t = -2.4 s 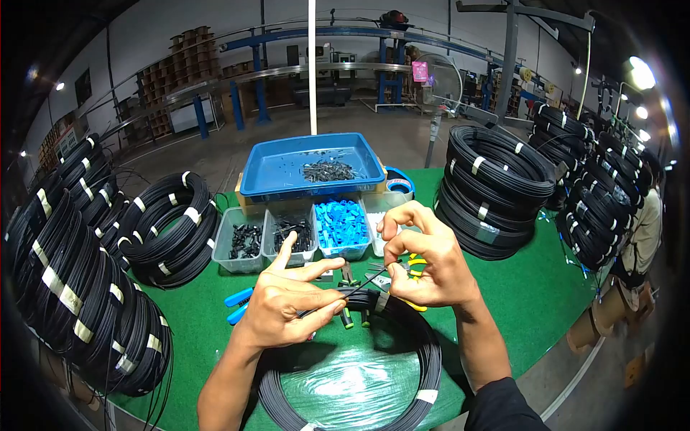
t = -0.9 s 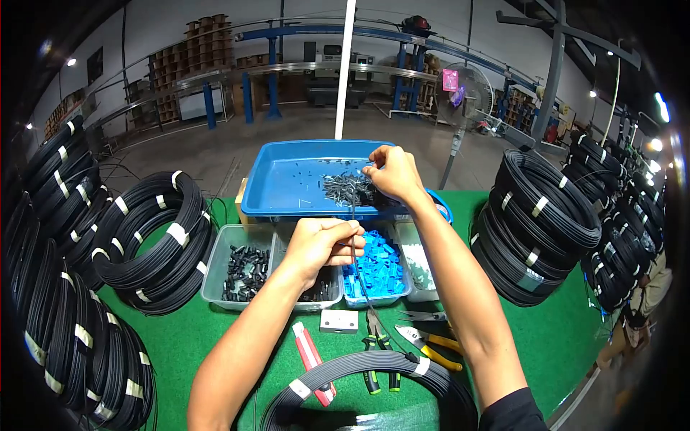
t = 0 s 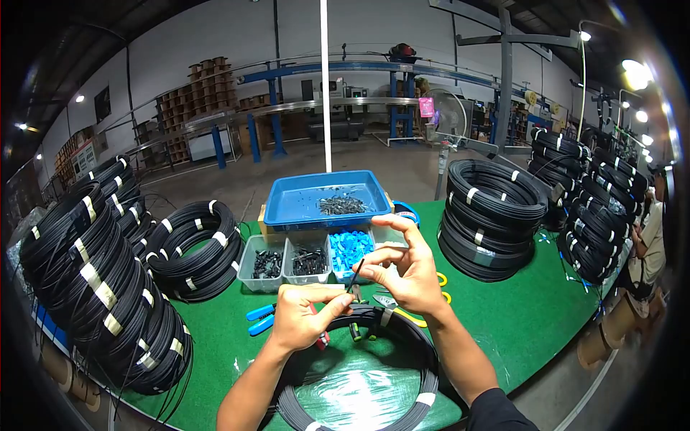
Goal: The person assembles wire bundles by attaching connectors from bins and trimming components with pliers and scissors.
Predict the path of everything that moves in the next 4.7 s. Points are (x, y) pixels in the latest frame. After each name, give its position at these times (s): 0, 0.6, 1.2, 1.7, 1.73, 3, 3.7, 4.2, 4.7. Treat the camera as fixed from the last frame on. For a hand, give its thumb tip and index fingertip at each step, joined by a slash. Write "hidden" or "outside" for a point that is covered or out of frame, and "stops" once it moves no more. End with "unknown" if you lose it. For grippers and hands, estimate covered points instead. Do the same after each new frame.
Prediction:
black cable end: (355, 277) (360, 284) (359, 282) (356, 275) (356, 275) (358, 284) (360, 286) (363, 288) (355, 279)
right hand: (361, 271)/(373, 221) (367, 281)/(364, 239) (366, 278)/(367, 251) (371, 266)/(370, 256) (371, 265)/(370, 257) (377, 278)/(370, 276) (378, 275)/(373, 279) (376, 275)/(367, 272) (376, 270)/(373, 270)

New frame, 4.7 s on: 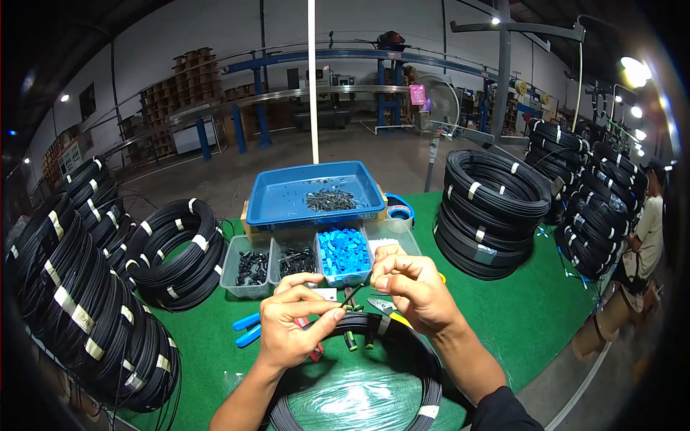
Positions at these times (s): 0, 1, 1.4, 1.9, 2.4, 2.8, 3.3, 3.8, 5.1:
black cable end: (351, 295) (321, 214) (322, 222) (326, 277) (357, 301) (358, 297) (363, 303) (351, 293) (343, 297)
left hand: (340, 315)/(339, 306) (321, 221)/(319, 221) (321, 237)/(318, 234) (329, 299)/(329, 291) (354, 320)/(352, 312) (354, 319)/(352, 311) (360, 323)/(358, 314) (347, 313)/(343, 305) (306, 295)/(252, 227)
right hand: (376, 286)/(373, 286) (345, 188)/(345, 187) (357, 186)/(351, 178) (367, 248)/(368, 220) (355, 287)/(358, 236) (364, 288)/(381, 216) (368, 291)/(380, 221) (370, 269)/(371, 242) (353, 307)/(351, 304)

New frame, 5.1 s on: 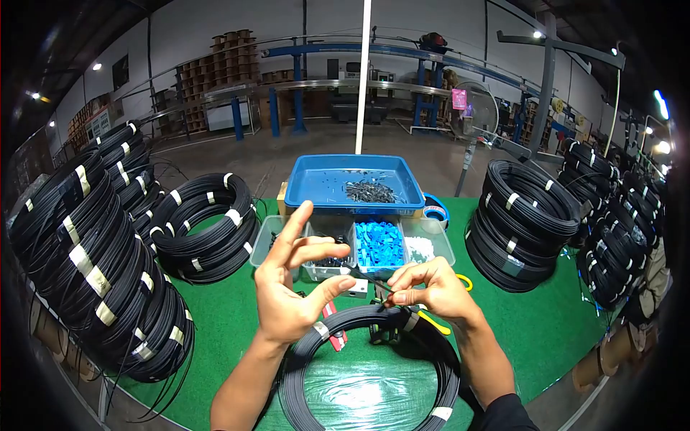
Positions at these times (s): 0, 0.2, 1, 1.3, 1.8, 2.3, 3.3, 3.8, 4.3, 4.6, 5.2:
black cable end: (384, 288) (388, 285) (379, 289) (377, 289) (364, 290) (392, 297) (399, 308) (402, 315) (400, 313) (383, 292) (371, 289)
left hand: (356, 281)/(310, 205) (343, 270)/(302, 208) (346, 296)/(300, 207) (321, 270)/(296, 218) (352, 270)/(355, 279) (386, 314)/(388, 315) (385, 321)/(394, 326) (387, 327)/(396, 332) (386, 322)/(390, 328) (381, 295)/(377, 298) (307, 261)/(300, 234)
right hand: (392, 299)/(390, 296) (401, 297)/(399, 295) (403, 304)/(402, 299) (401, 306)/(401, 301) (394, 290)/(390, 272) (403, 294)/(402, 284) (413, 317)/(404, 296) (413, 316)/(408, 300) (413, 309)/(409, 292) (412, 275)/(409, 258) (388, 310)/(383, 302)

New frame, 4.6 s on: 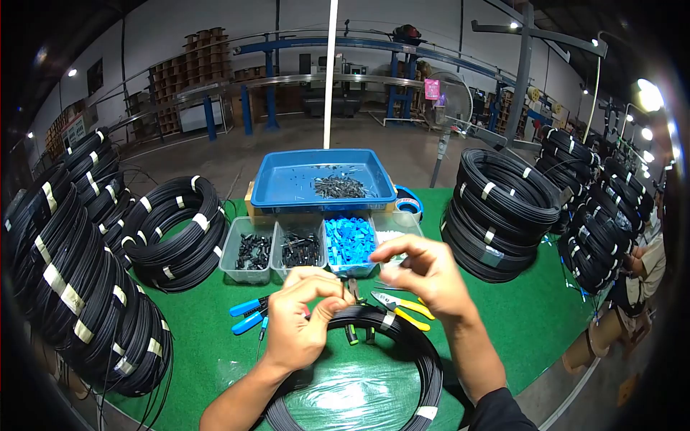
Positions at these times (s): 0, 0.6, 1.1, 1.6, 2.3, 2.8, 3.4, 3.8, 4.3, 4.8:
black cable end: (350, 295) (338, 292) (355, 288) (351, 302) (348, 299) (353, 299) (352, 301) (347, 295) (325, 282) (368, 301)
left hand: (348, 299)/(344, 302) (261, 269)/(254, 240) (276, 265)/(222, 209) (288, 276)/(251, 236) (309, 305)/(253, 219) (293, 295)/(247, 221) (299, 295)/(250, 222) (278, 278)/(236, 226) (326, 283)/(324, 280) (360, 306)/(362, 316)
right hand: (380, 276)/(376, 257) (358, 314)/(352, 306) (366, 298)/(364, 300) (372, 307)/(375, 317) (374, 302)/(374, 312) (375, 302)/(375, 311) (373, 304)/(375, 313) (375, 299)/(376, 309) (351, 297)/(351, 285) (374, 306)/(373, 278)

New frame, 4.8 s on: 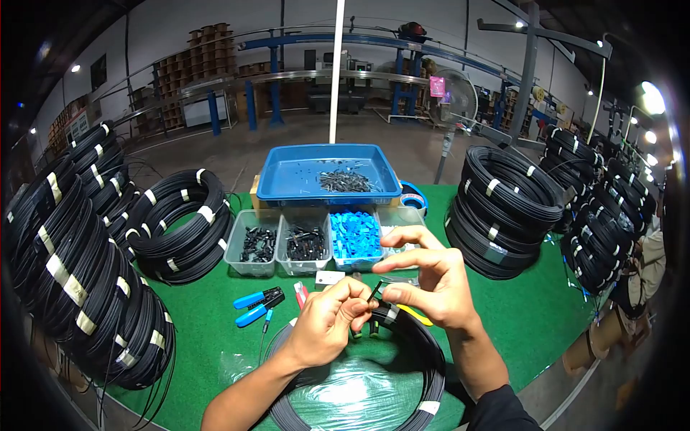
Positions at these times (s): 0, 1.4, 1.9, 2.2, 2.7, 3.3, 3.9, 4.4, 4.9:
black cable end: (374, 292) (372, 299) (373, 313) (379, 312) (381, 302) (358, 284) (384, 257) (370, 260) (332, 246)
yellow-handled wire stripper: (411, 311) (411, 311) (411, 311) (411, 311) (411, 311) (411, 311) (402, 302) (403, 303) (411, 261)
left hand: (367, 297)/(368, 307) (364, 297)/(365, 310) (370, 310)/(372, 325) (372, 312)/(372, 328) (366, 305)/(368, 320) (352, 280)/(350, 292) (374, 259)/(370, 265) (359, 260)/(356, 268) (323, 259)/(330, 260)
right hand: (381, 297)/(380, 269) (411, 273)/(410, 247) (410, 294)/(406, 271) (388, 309)/(385, 293) (394, 296)/(392, 282) (429, 301)/(417, 289) (421, 315)/(413, 303) (416, 319)/(416, 303) (429, 270)/(418, 269)

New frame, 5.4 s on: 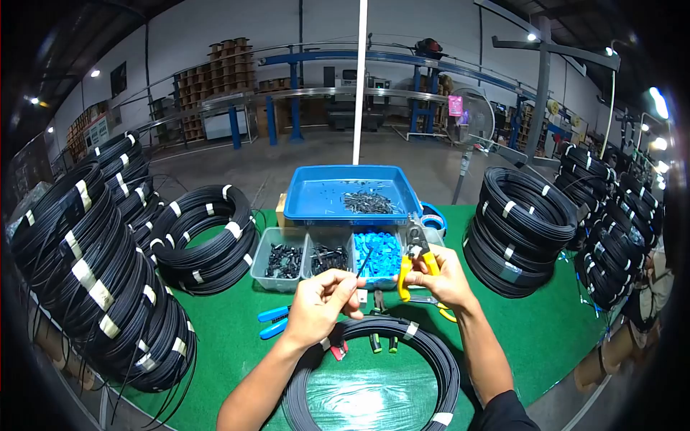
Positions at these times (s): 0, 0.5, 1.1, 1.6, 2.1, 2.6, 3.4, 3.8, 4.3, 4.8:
black cable end: (362, 265) (372, 271) stops
yellow-handled wire stripper: (418, 259) (407, 271) (406, 270) (403, 271) (403, 272) (401, 273) (403, 273) (403, 272) (419, 266) (415, 265)
left hand: (353, 281)/(362, 284) (361, 286)/(366, 295) (365, 291)/(370, 299) (363, 287)/(368, 298) (363, 288)/(368, 296) (360, 287)/(365, 298) (362, 288)/(366, 295) stops
right hand: (405, 275)/(411, 265) (424, 266)/(389, 264) (421, 263)/(393, 269) (416, 266)/(391, 271) (412, 267)/(393, 278) (407, 270)/(395, 282) (409, 271)/(391, 277) (406, 269)/(407, 287) (407, 281)/(397, 270) (414, 283)/(410, 271)

